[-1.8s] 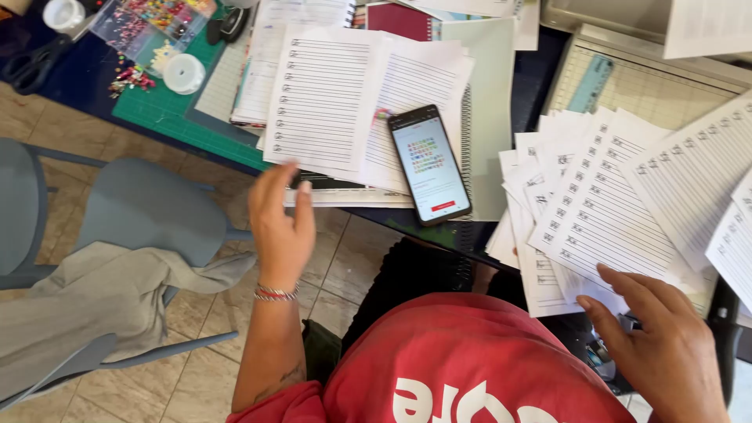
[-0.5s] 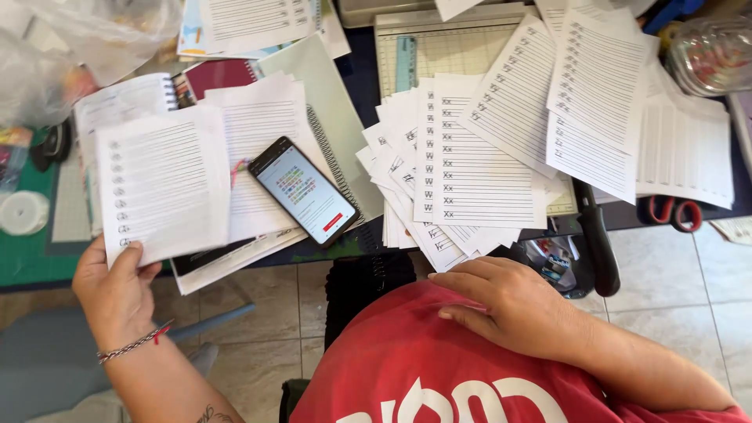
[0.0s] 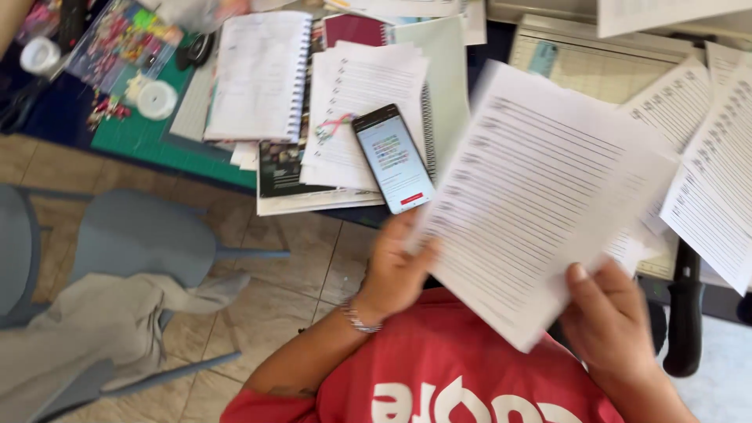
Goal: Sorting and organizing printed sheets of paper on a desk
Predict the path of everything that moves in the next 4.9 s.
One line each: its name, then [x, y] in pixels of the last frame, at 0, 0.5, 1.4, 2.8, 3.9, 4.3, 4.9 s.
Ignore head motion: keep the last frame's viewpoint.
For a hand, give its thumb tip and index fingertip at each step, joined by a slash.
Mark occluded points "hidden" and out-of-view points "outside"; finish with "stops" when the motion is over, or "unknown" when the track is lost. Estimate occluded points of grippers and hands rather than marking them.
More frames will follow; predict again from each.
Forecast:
stack of cursive practice sheets: [535, 202] [528, 227] [355, 214] [352, 249] [315, 247] [326, 240] [348, 233]
Gg practice sheet: hidden hidden [569, 232] [371, 236] hidden hidden hidden
left hand: [437, 242]/[430, 212] [471, 234]/[478, 206] [345, 228]/[347, 199] [355, 247]/[365, 224] [341, 268]/[352, 257] [359, 268]/[363, 254] [361, 247]/[360, 232]
right hand: [577, 271]/[557, 253] [607, 277]/[599, 246] [611, 254]/[645, 223] [432, 306]/[416, 276] [371, 347]/[356, 276] [396, 308]/[379, 274] [596, 296]/[593, 241]

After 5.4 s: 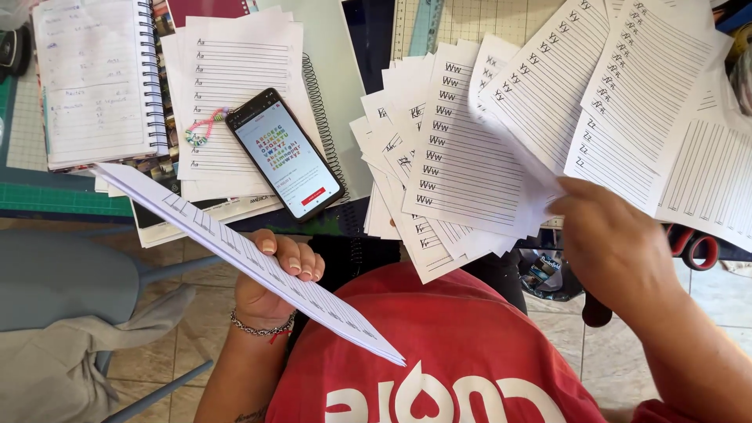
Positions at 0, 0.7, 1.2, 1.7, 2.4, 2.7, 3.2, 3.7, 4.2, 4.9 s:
stack of cursive practice sheets: [250, 261] [270, 261] [261, 266] [267, 266] [261, 271] [264, 269] [255, 268] stops
fanned practice sheets with Xx on top: [511, 135] [496, 142] [496, 128] [506, 127] [458, 150] [455, 149] [479, 130] [466, 139] [517, 111] [475, 133]
left hand: [273, 270]/[271, 254] [289, 269]/[286, 256] [280, 272]/[279, 260] [285, 275]/[282, 261] [277, 282]/[275, 267] stops
right hand: [579, 214]/[558, 213] [548, 218]/[532, 210] [523, 244]/[532, 198] [581, 201]/[554, 186] [456, 257]/[464, 231] [486, 235]/[473, 226] [550, 215]/[513, 204] [500, 232]/[489, 218] [560, 160]/[573, 156] [470, 251]/[487, 211]

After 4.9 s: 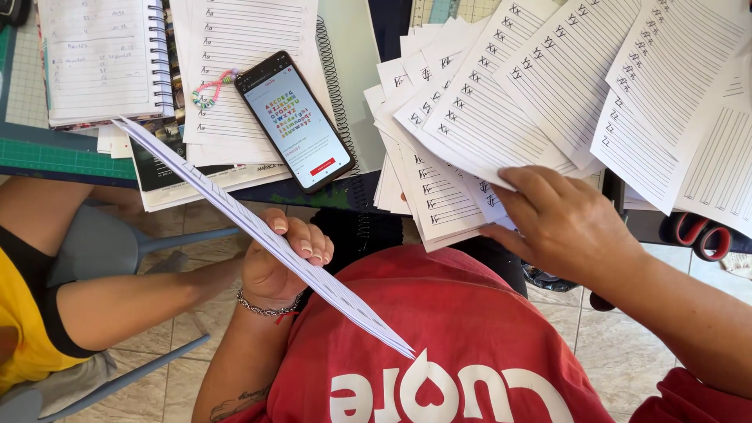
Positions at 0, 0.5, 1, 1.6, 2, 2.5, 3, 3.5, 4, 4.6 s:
stack of cursive practice sheets: [266, 236] [267, 236] [259, 234] [254, 231] [254, 231] [250, 228] [250, 229] [248, 231] [252, 230] [245, 222]
fanned practice sheets with Xx on top: [493, 106] [487, 105] [539, 80] [488, 107] [524, 82] [494, 98] [514, 87] [494, 98] [517, 80] [502, 73]
right hand: [481, 229]/[501, 188] [505, 216]/[503, 200] [599, 141]/[604, 135] [544, 219]/[521, 206] [576, 163]/[583, 158] [533, 220]/[519, 179] [587, 165]/[594, 154] [482, 222]/[486, 196] [579, 125]/[589, 124] [561, 145]/[568, 151]

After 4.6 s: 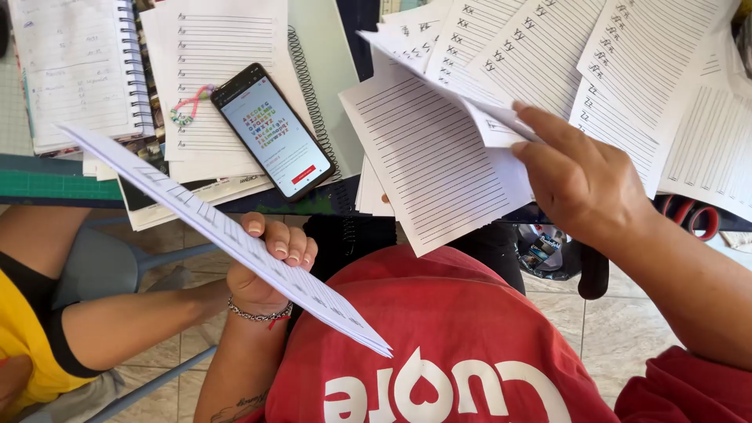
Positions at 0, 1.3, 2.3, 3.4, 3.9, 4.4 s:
stack of cursive practice sheets: [226, 237] [239, 244] [236, 243] [301, 160] [307, 157] [286, 181]
fanned practice sheets with Xx on top: [470, 71] [458, 86] [464, 68] outside stops
Ññ and Zz practice sheets: [640, 68] [640, 68] [640, 68] [640, 68] [629, 53] [472, 95]
left hand: [264, 256]/[257, 236] [256, 258]/[254, 241] [260, 259]/[253, 241] [333, 193]/[323, 167] [333, 187]/[324, 159] [313, 209]/[307, 180]
right hand: [532, 139]/[536, 145] [503, 167]/[464, 161] [501, 129]/[494, 116] [626, 194]/[651, 107] [660, 133]/[640, 107] [502, 208]/[498, 160]

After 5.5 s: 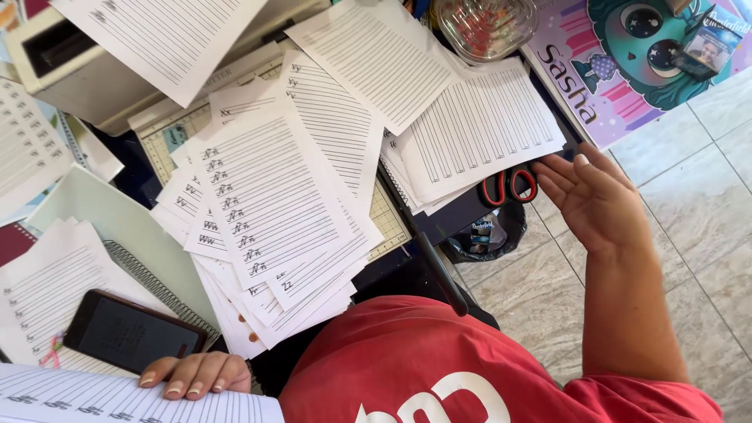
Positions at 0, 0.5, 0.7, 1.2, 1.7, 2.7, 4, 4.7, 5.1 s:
stack of cursive practice sheets: [129, 402] [118, 421] [132, 418] [145, 418] outside [135, 420] [132, 419] outside outside
Ii practice sheet: [482, 127] [481, 129] [506, 133] [408, 114] [303, 169] [286, 158] [288, 141] [286, 140] [303, 135]
Pp and Qq practice sheets: hidden hidden hidden hidden hidden [339, 219] [274, 193] [248, 216] [239, 200]
left hand: [144, 380]/[147, 385] [154, 396]/[155, 398] [164, 409]/[152, 395] [174, 416]/[156, 403] outside [168, 417]/[152, 405] [170, 416]/[155, 406] outside/[143, 415] outside/[144, 418]
right hand: [578, 162]/[579, 147] [542, 134]/[551, 123] [610, 152]/[616, 133] [475, 176]/[482, 142] [387, 264]/[365, 239] [388, 192]/[368, 178] [365, 159]/[368, 157] [354, 189]/[341, 191] [369, 175]/[351, 180]

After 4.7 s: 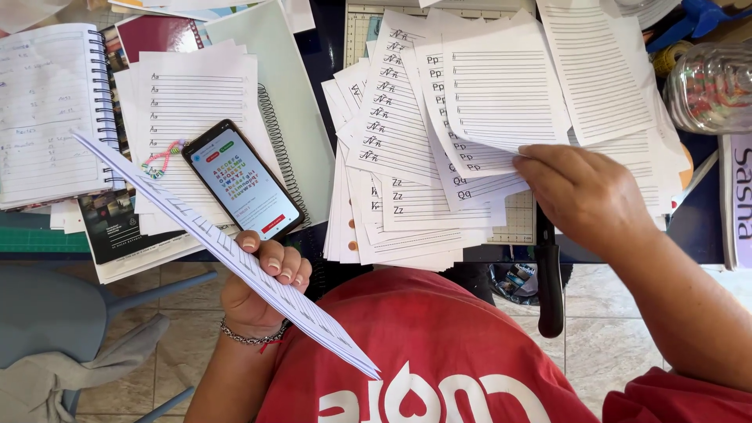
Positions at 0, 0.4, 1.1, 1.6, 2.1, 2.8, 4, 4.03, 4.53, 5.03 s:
stack of cursive practice sheets: [229, 254] [225, 258] [237, 258] [213, 266] [236, 262] [234, 262] [236, 250] [237, 251] [237, 262] [213, 301]
Ii practice sheet: [499, 88] [512, 93] [396, 117] [358, 122] stops
Pp and Qq practice sheets: [476, 135] [505, 116] [505, 116] [505, 116] [490, 117] [496, 111] outside outside [740, 200] [740, 200]
left hand: [256, 270]/[250, 253] [257, 274]/[249, 255] [251, 272]/[251, 250] [246, 284]/[236, 263] [260, 273]/[256, 256] [263, 276]/[255, 258] [242, 233]/[258, 240] [242, 234]/[258, 241] [257, 253]/[267, 253] [241, 302]/[245, 288]
right hand: [529, 169]/[517, 163] [551, 164]/[531, 159] [445, 200]/[436, 195] [505, 190]/[478, 173] [564, 184]/[521, 168] [529, 179]/[519, 172] outside outside [701, 258]/[737, 242] [551, 179]/[524, 166]

